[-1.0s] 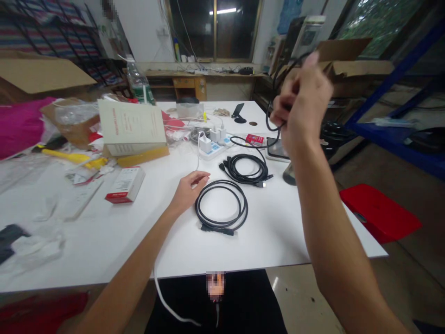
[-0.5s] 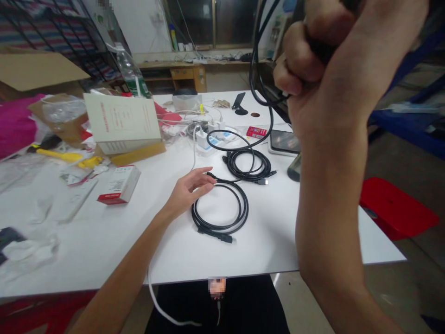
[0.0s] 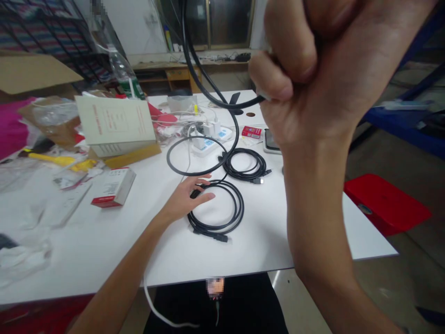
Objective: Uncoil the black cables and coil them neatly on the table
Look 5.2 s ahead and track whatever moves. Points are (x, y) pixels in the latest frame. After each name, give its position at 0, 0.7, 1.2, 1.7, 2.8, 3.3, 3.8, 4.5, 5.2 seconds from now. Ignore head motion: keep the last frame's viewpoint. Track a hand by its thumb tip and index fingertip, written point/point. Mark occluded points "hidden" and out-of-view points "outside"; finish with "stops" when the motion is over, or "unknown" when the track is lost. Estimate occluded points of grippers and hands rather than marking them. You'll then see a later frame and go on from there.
black cable: (216, 104) (215, 110) (220, 115) (229, 122) (207, 170) (201, 174) (195, 174) (187, 167) (190, 168)
left hand: (214, 195)/(211, 175) (201, 184)/(204, 184) (193, 175)/(194, 175) (198, 177)/(198, 178) (201, 181)/(196, 172) (179, 163)/(193, 165) (168, 164)/(174, 172) (152, 162)/(160, 167) (159, 159)/(172, 163)

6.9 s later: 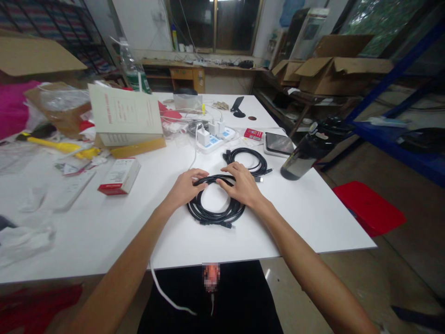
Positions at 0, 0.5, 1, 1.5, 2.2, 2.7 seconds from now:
black cable: (246, 161) (246, 161) (246, 161) (246, 159) (252, 153) (276, 127)
right hand: (218, 181)/(220, 173) (222, 183)/(218, 176) (229, 173)/(223, 169) (234, 173)/(240, 168) (245, 158)/(244, 163) (287, 121)/(278, 136)

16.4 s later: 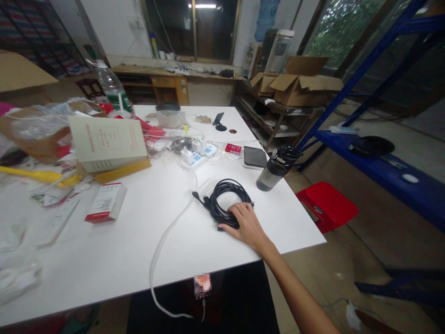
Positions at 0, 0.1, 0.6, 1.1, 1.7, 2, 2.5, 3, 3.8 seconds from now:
black cable: (228, 202) (229, 202) (225, 194) (226, 184) (225, 189) stops
black cable: (229, 199) (229, 199) (225, 191) (227, 181) (227, 181) (228, 182) (227, 180) (255, 186) (219, 250)
right hand: (220, 226)/(226, 215) (220, 225)/(225, 213) (217, 215)/(223, 205) (217, 198)/(224, 193) (220, 196)/(228, 197) (220, 197)/(228, 196) (229, 188)/(233, 191) (252, 190)/(256, 199) (260, 260)/(245, 260)

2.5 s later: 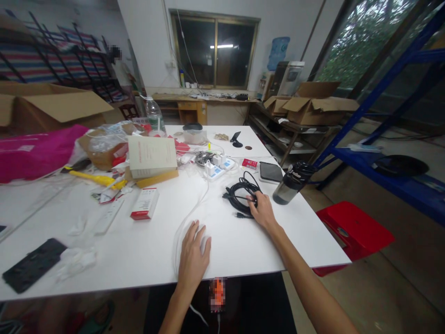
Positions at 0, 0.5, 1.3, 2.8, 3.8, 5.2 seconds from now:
black cable: (247, 190) (275, 193) (243, 248) (228, 253) (222, 240) (222, 234)
left hand: (207, 239)/(206, 227) (210, 246)/(212, 234) (201, 261)/(206, 253) (211, 252)/(218, 243) (210, 247)/(200, 227) (212, 246)/(215, 234)
right hand: (249, 197)/(252, 200) (273, 197)/(276, 205) (281, 260)/(266, 262) (223, 283)/(217, 277) (238, 265)/(238, 247) (229, 290)/(223, 274)

